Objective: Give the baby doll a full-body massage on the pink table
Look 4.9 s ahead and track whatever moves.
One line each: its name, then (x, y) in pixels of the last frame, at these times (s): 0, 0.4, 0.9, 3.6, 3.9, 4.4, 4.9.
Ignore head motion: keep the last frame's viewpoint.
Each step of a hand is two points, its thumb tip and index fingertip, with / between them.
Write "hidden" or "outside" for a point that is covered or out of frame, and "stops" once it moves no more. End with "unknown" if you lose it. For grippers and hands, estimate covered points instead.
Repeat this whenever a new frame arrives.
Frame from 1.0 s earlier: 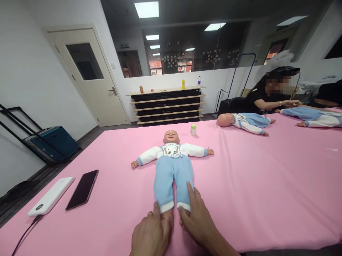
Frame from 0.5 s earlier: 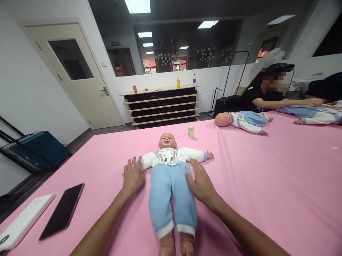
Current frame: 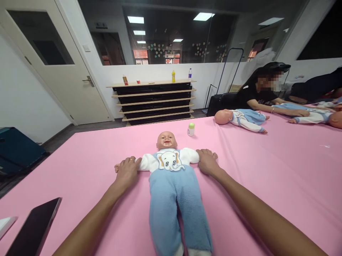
baby doll in blue and white elephant outfit: (171, 176) (171, 176) (173, 176) (171, 169) stops
left hand: (132, 169)/(141, 161) (132, 171)/(141, 161) (135, 171)/(140, 160) (177, 172)/(179, 161) (174, 172)/(175, 158) (168, 166)/(170, 157) (161, 165)/(161, 155)
right hand: (204, 162)/(198, 152) (205, 159)/(197, 150) (197, 129)/(191, 134) unknown

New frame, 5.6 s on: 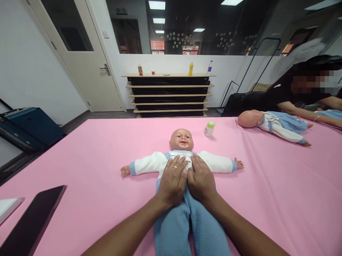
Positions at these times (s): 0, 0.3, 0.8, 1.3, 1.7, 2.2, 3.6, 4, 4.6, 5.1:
left hand: (185, 173)/(191, 162) (176, 168)/(178, 156) (187, 184)/(189, 166) (188, 175)/(195, 164) (172, 167)/(177, 157) (186, 183)/(194, 168) (186, 181)/(191, 166) (191, 179)/(199, 166) (169, 166)/(170, 154) (180, 176)/(183, 159)
right hand: (191, 169)/(190, 156) (189, 175)/(186, 167) (183, 173)/(176, 161) (197, 165)/(193, 155) (185, 184)/(175, 175) (190, 168)/(187, 156) (193, 169)/(189, 156) (199, 179)/(194, 160) (181, 192)/(172, 177) (185, 172)/(183, 155)

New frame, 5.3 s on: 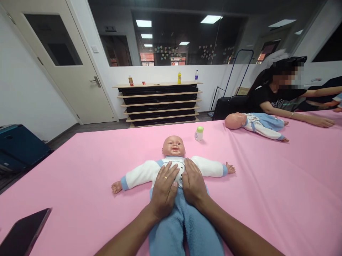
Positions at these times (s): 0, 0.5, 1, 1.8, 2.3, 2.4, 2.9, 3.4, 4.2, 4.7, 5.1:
left hand: (176, 184)/(182, 169) (173, 176)/(177, 163) (167, 178)/(162, 162) (179, 182)/(186, 169) (163, 173)/(162, 160) (165, 176)/(164, 161) (180, 188)/(188, 178) (173, 174)/(176, 164) (179, 183)/(180, 167) (173, 173)/(174, 163) (165, 174)/(171, 164)
right hand: (185, 173)/(184, 160) (184, 180)/(179, 166) (175, 184)/(167, 169) (186, 179)/(181, 163) (174, 191)/(164, 178) (173, 186)/(165, 172) (187, 170)/(185, 158) (183, 175)/(183, 160) (183, 169)/(181, 160) (188, 171)/(182, 160) (188, 172)/(182, 160)

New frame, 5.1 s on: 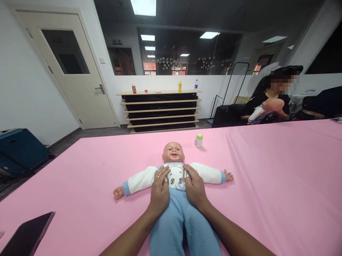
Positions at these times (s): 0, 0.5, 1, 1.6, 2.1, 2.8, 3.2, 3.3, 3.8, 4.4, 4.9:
left hand: (166, 180)/(172, 170) (161, 157)/(160, 148) (166, 145)/(168, 142) (169, 146)/(169, 142) (166, 146)/(169, 143) (169, 147)/(169, 143) (166, 146)/(168, 143) (169, 147)/(168, 143) (169, 147)/(168, 142) (170, 148)/(169, 142) (165, 147)/(168, 143)
right hand: (188, 178)/(182, 166) (189, 154)/(190, 147) (177, 143)/(174, 141) (174, 146)/(174, 141) (178, 144)/(175, 142) stops

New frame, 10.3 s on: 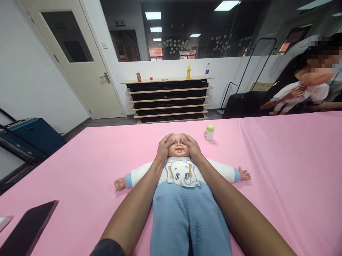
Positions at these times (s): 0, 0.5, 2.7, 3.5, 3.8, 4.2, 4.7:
left hand: (174, 140)/(174, 134) (172, 138)/(174, 135) (174, 139)/(174, 134) (168, 139)/(171, 139) (168, 139)/(171, 138) (179, 147)/(176, 136) (183, 158)/(173, 137)
right hand: (182, 139)/(182, 134) (185, 137)/(183, 134) (184, 137)/(181, 134) (176, 156)/(186, 133) (179, 158)/(186, 134) (184, 157)/(188, 134) (182, 156)/(188, 135)

